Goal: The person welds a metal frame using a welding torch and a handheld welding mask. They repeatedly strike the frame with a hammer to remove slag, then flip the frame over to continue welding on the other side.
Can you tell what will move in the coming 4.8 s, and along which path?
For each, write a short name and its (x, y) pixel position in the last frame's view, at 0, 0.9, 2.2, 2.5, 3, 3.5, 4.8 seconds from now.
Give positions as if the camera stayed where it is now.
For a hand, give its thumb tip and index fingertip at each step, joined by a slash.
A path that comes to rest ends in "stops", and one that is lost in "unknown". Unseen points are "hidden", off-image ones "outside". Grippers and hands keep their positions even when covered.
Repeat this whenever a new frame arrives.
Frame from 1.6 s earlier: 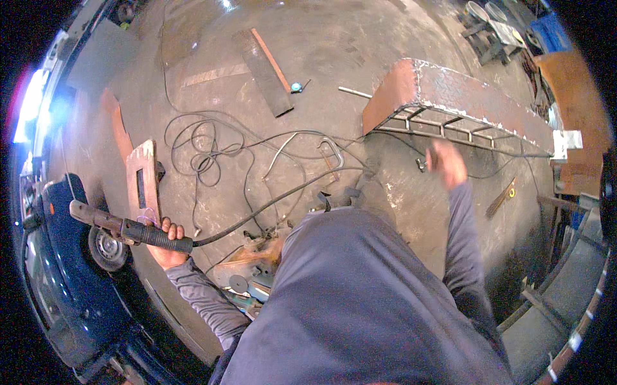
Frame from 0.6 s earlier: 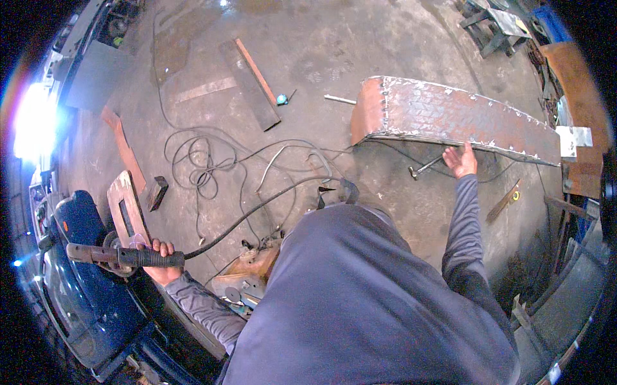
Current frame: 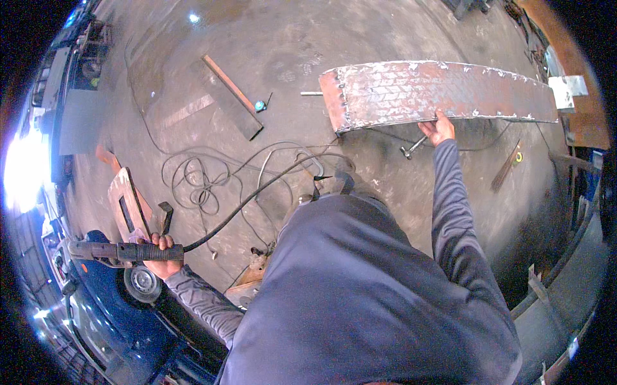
welding torch (electrode holder): (125, 251) (133, 253) (165, 291) (199, 299) (224, 322) (243, 318) (304, 300)
handheld welding mask: (127, 207) (138, 210) (166, 254) (199, 259) (214, 287) (230, 293) (295, 285)
metal frame with checker plate sides: (437, 95) (440, 96) (439, 106) (456, 108) (454, 108) (440, 113) (411, 102)
left hand: (139, 243)/(140, 236) (148, 248)/(153, 244) (175, 283)/(181, 280) (211, 286)/(217, 287) (230, 310)/(236, 308) (249, 308)/(252, 305) (313, 293)/(313, 287)
right hand: (438, 110)/(434, 110) (444, 107)/(441, 105) (437, 94)/(435, 92) (437, 104)/(434, 100) (435, 95)/(432, 92) (436, 90)/(435, 88) (421, 55)/(417, 53)

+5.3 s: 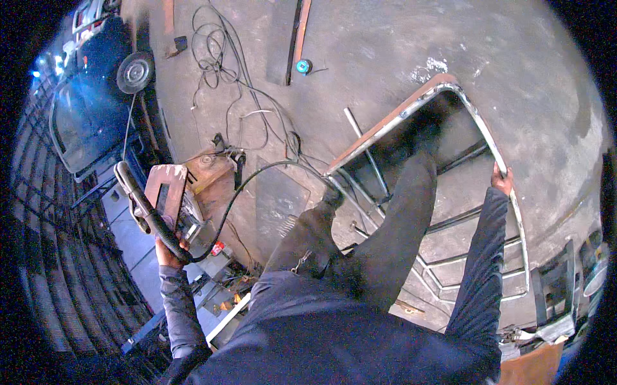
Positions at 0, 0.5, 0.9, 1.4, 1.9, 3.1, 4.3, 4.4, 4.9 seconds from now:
welding torch (electrode holder): (149, 212) (178, 197) (202, 208) (162, 230) (159, 221) (250, 368) (311, 310) (323, 306) (349, 290)
handheld welding mask: (164, 195) (190, 182) (174, 219) (143, 241) (126, 257) (219, 237) (229, 209) (247, 181) (306, 136)
metal frame with checker plate sides: (445, 197) (451, 198) (422, 240) stops
left hand: (158, 228)/(171, 226) (180, 219)/(194, 217) (191, 235)/(201, 236) (160, 250)/(167, 250) (152, 251)/(163, 252) (210, 246)/(216, 238) (213, 204)/(218, 206) (231, 173)/(237, 177) (295, 134)/(295, 138)
right hand: (505, 166)/(502, 162) (507, 199)/(504, 197) (455, 243)/(458, 234) (320, 307)/(327, 300) (167, 289)/(173, 263) (270, 360)/(286, 359) (302, 314)/(304, 312) (313, 307)/(316, 306) (343, 285)/(345, 291)

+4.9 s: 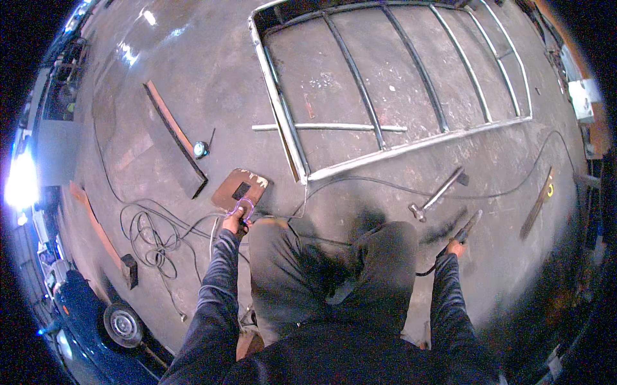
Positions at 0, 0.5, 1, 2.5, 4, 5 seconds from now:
welding torch (electrode holder): (463, 234) (459, 220) (446, 238) stops
handheld welding mask: (240, 191) (254, 189) (250, 184) stops
metal frame with checker plate sides: (397, 77) (397, 77) (397, 77) (386, 73) (393, 90) (387, 74)
long silver metal pipe: (330, 126) (330, 126) (330, 126) (292, 140) (228, 152) (228, 152)
left hand: (239, 206)/(246, 209) (254, 217)/(253, 215) (240, 204)/(232, 200) (260, 152)/(259, 148) (263, 166)/(268, 163) (295, 157)/(295, 151)
right hand: (454, 239)/(463, 241) (444, 225)/(456, 228) (396, 150)/(394, 132) (360, 164)/(353, 160) (348, 173)/(350, 166) (350, 154)/(357, 155)

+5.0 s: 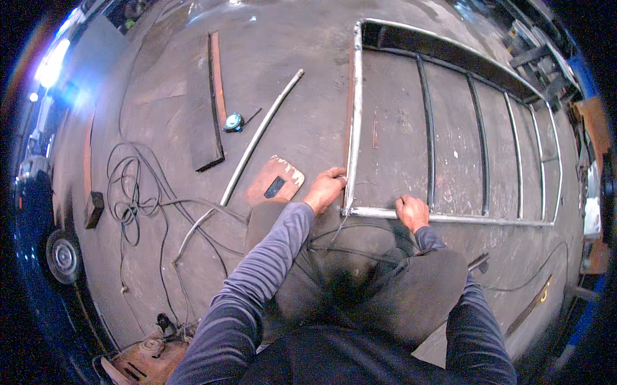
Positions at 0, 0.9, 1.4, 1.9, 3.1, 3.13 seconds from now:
metal frame with checker plate sides: (453, 130) (454, 121) (452, 123) (456, 138) (456, 152) (451, 143)
left hand: (347, 179)/(345, 171) (362, 185)/(348, 177) (356, 181)/(347, 176) (354, 177)/(348, 173) (348, 177)/(345, 175) (344, 176)/(341, 173)
right hand: (401, 200)/(404, 203) (400, 201)/(404, 201) (418, 258)/(411, 258) (390, 317)/(389, 318) (366, 359)/(369, 353) (370, 354)/(372, 349)

